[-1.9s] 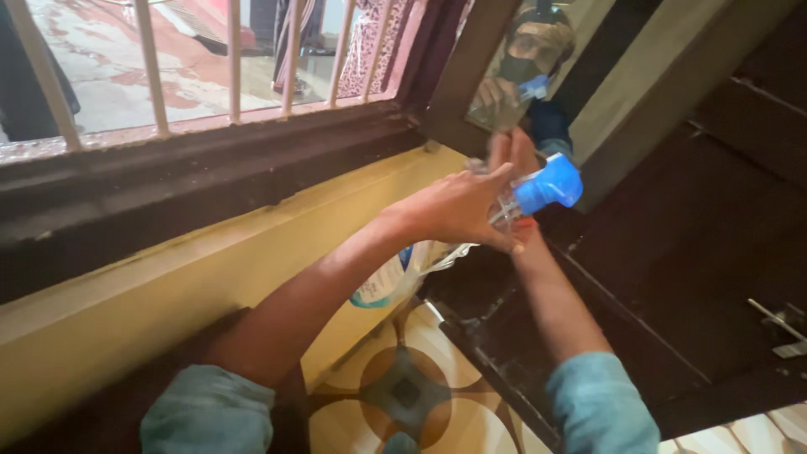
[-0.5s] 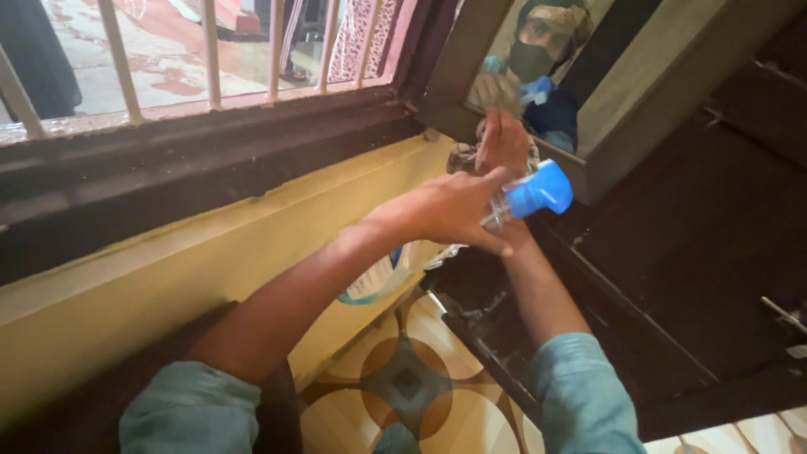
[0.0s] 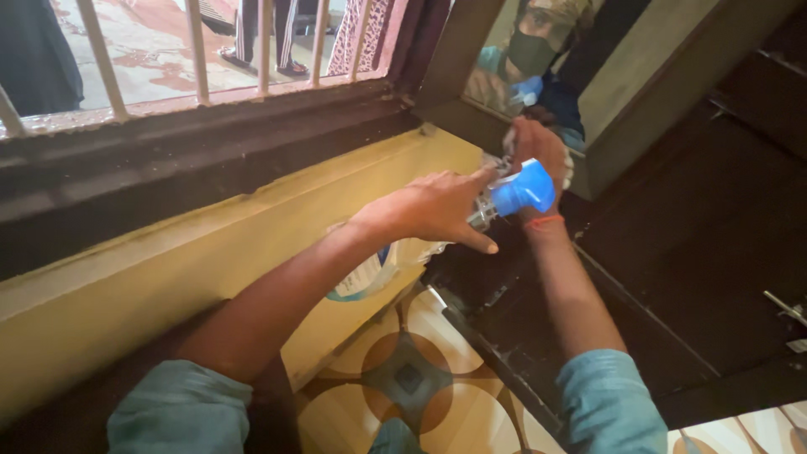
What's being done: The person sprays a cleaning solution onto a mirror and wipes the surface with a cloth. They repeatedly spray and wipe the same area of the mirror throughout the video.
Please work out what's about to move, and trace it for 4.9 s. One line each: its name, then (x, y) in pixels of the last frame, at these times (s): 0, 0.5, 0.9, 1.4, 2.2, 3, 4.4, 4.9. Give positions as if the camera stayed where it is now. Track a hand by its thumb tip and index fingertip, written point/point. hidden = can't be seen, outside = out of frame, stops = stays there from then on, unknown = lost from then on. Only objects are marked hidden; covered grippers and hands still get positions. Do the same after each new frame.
clear spray bottle with blue nozzle: (422, 236) (425, 226) (417, 217) (419, 230) (422, 221) (423, 227) (430, 228) (433, 220)
white checked cloth: (532, 158) (553, 185) (468, 126) (547, 184) (469, 133) (548, 199) (553, 201) (474, 133)
left hand: (492, 253)/(492, 175) (496, 240)/(494, 170) (487, 233)/(483, 158) (486, 242)/(482, 173) (491, 238)/(492, 158) (491, 236)/(489, 164) (496, 239)/(493, 170) (504, 228)/(497, 156)
right hand: (508, 148)/(521, 119) (535, 153)/(552, 131) (451, 118)/(468, 85) (536, 157)/(545, 130) (455, 123)/(477, 94) (526, 167)/(554, 144) (533, 171)/(559, 148) (454, 126)/(471, 99)

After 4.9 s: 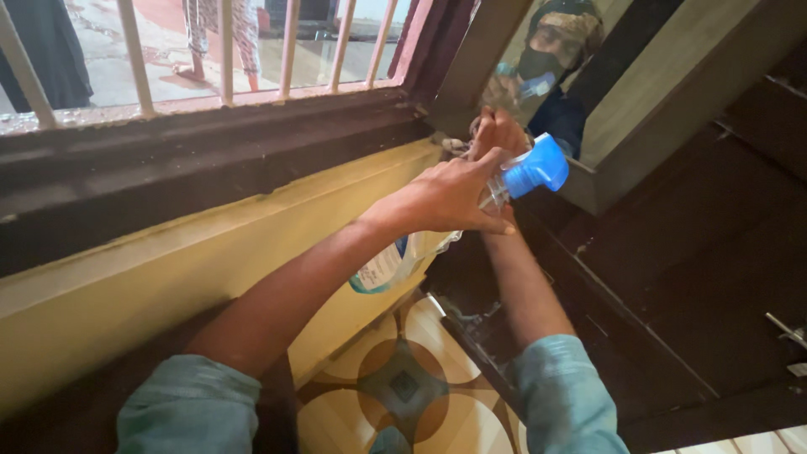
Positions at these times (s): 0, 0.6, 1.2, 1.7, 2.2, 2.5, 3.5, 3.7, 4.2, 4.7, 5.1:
clear spray bottle with blue nozzle: (438, 223) (434, 231) (432, 217) (434, 224) (444, 240) (440, 252) (426, 221) (426, 219) (420, 191) (415, 203) (413, 204)
white checked cloth: (482, 141) (566, 216) (469, 142) (551, 206) (562, 220) (553, 222) (551, 238) (532, 232) (503, 160) (595, 95) (547, 134)
left hand: (507, 236)/(504, 165) (499, 246)/(501, 177) (498, 227)/(498, 154) (499, 236)/(502, 166) (512, 256)/(518, 186) (508, 266)/(506, 192) (497, 188)/(463, 130) (496, 184)/(472, 135) (486, 153)/(464, 106) (485, 168)/(461, 114) (487, 172)/(466, 114)
right hand: (462, 133)/(481, 108) (555, 193)/(570, 168) (459, 138)/(474, 107) (538, 184)/(553, 159) (543, 189)/(571, 165) (542, 197)/(566, 169) (556, 211)/(570, 179) (539, 205)/(560, 178) (492, 136)/(501, 117) (612, 53)/(629, 54) (488, 132)/(535, 101)

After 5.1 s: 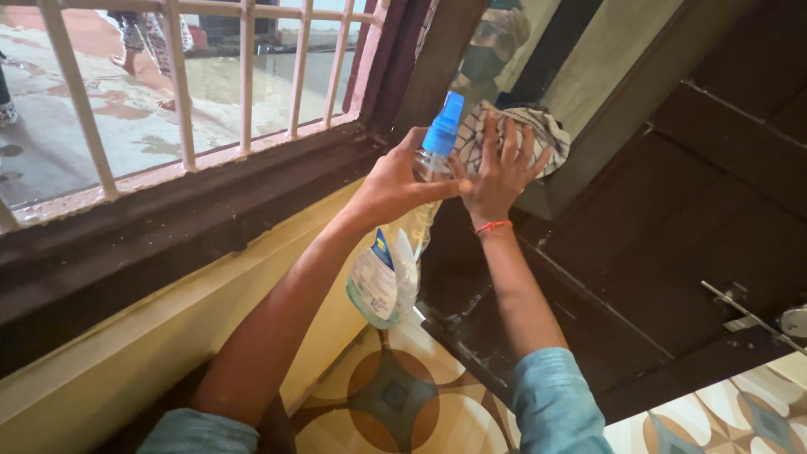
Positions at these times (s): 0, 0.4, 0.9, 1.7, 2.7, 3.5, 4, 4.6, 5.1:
clear spray bottle with blue nozzle: (403, 224) (402, 223) (404, 229) (409, 231) (428, 232) (424, 228) (410, 220) (414, 224) (419, 220)
white checked cloth: (511, 141) (521, 136) (547, 118) (543, 148) (540, 181) (540, 166) (556, 92) (548, 119) (493, 156)
left hand: (466, 189)/(438, 136) (464, 186)/(437, 134) (466, 199)/(440, 157) (472, 201)/(447, 150) (495, 210)/(474, 152) (492, 204)/(470, 149) (475, 186)/(446, 135) (481, 192)/(453, 142) (483, 197)/(456, 146)
right hand: (458, 145)/(495, 113) (481, 131)/(499, 109) (519, 119)/(532, 92) (523, 143)/(538, 119) (524, 179)/(535, 160) (529, 169)/(546, 145) (537, 89)/(564, 62) (536, 112)/(556, 90) (461, 156)/(470, 134)

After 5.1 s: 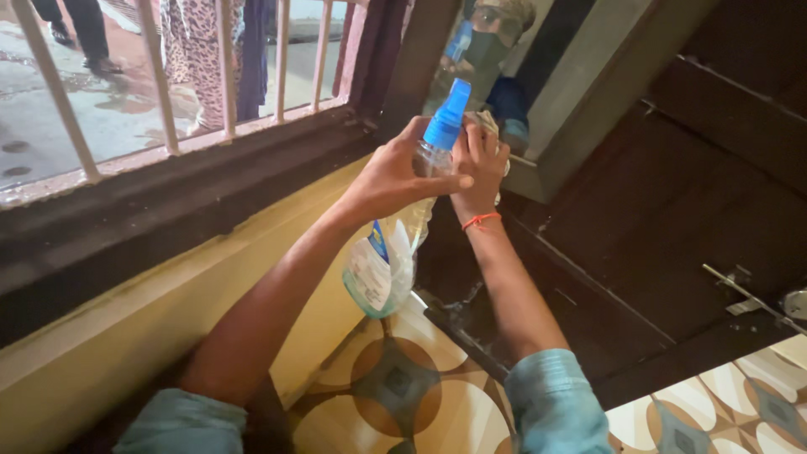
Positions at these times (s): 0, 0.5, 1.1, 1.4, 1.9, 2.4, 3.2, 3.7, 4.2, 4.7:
clear spray bottle with blue nozzle: (401, 214) (417, 219) (422, 210) (427, 212) (453, 184) (433, 195) (433, 195) (449, 223) (542, 76) outside
white checked cloth: (482, 145) (524, 175) (494, 159) (552, 178) (567, 140) (529, 159) (509, 158) (595, 100) outside outside
left hand: (466, 188)/(439, 135) (482, 200)/(458, 147) (483, 200)/(461, 140) (491, 199)/(468, 140) (523, 167)/(497, 100) (503, 183)/(482, 107) (502, 183)/(479, 110) (498, 233)/(489, 157) (626, 69)/outside outside
right hand: (449, 146)/(457, 123) (499, 169)/(523, 142) (476, 159)/(484, 131) (534, 178)/(556, 156) (555, 134)/(583, 116) (511, 159)/(527, 136) (502, 168)/(503, 143) (583, 98)/(622, 78) outside outside

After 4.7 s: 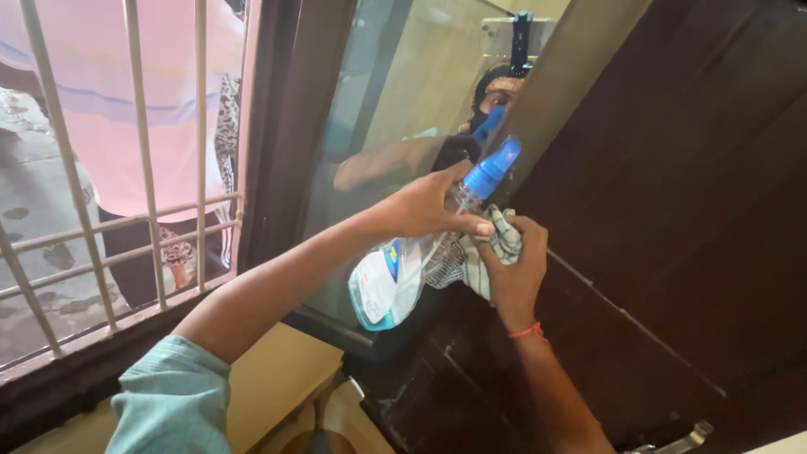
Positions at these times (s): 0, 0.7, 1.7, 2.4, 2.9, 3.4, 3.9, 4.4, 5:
clear spray bottle with blue nozzle: (420, 246) (448, 231) (433, 205) (398, 175) (376, 178) (372, 170) (359, 160) (355, 153) (372, 208)
white checked cloth: (483, 248) (481, 247) (499, 220) (501, 199) (505, 193) (500, 183) (510, 167) (493, 157) (558, 139)
left hand: (487, 236)/(478, 185) (535, 224)/(524, 152) (504, 189)/(473, 120) (463, 167)/(449, 94) (439, 171)/(429, 97) (421, 156)/(414, 85) (406, 136)/(388, 85) (410, 127)/(362, 73) (431, 200)/(404, 147)
right hand: (479, 240)/(507, 223) (473, 246)/(506, 215) (482, 224)/(506, 208) (488, 196)/(505, 186) (493, 190)/(510, 181) (497, 192)/(499, 178) (494, 175)/(508, 155) (461, 169)/(491, 142) (533, 132)/(569, 117)

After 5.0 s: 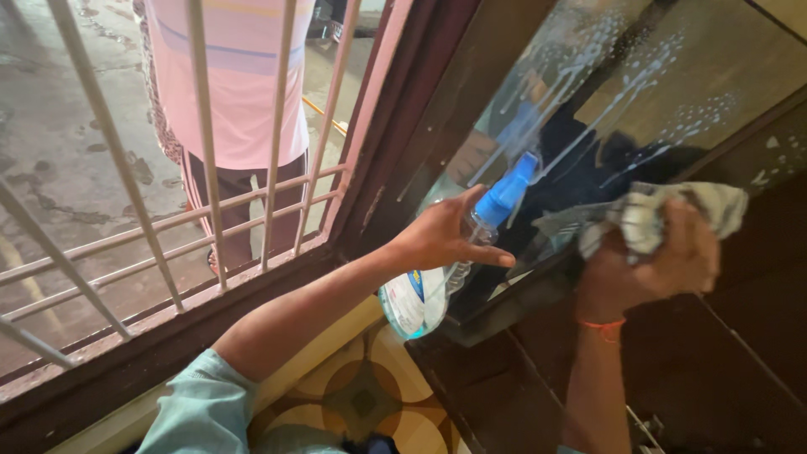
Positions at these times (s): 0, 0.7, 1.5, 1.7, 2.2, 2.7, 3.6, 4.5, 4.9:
clear spray bottle with blue nozzle: (448, 256) (446, 255) (488, 298) (499, 329) (505, 325) (486, 305) (459, 301) (468, 313) (452, 286)
white checked cloth: (656, 221) (621, 163) (637, 223) (573, 283) (681, 177) (607, 245) (607, 195) (632, 170) (532, 236)
left hand: (507, 269)/(483, 186) (491, 265)/(481, 199) (538, 314)/(518, 239) (550, 336)/(528, 250) (559, 326)/(524, 250) (540, 308)/(518, 235) (511, 304)/(495, 232) (524, 319)/(504, 241) (505, 293)/(497, 212)
right hand: (628, 203)/(675, 201) (575, 171)/(611, 144) (617, 224)/(645, 205) (557, 288)/(567, 264) (649, 191)/(687, 164) (589, 244)/(604, 223) (580, 203)/(595, 175) (606, 186)/(623, 146) (504, 240)/(515, 211)

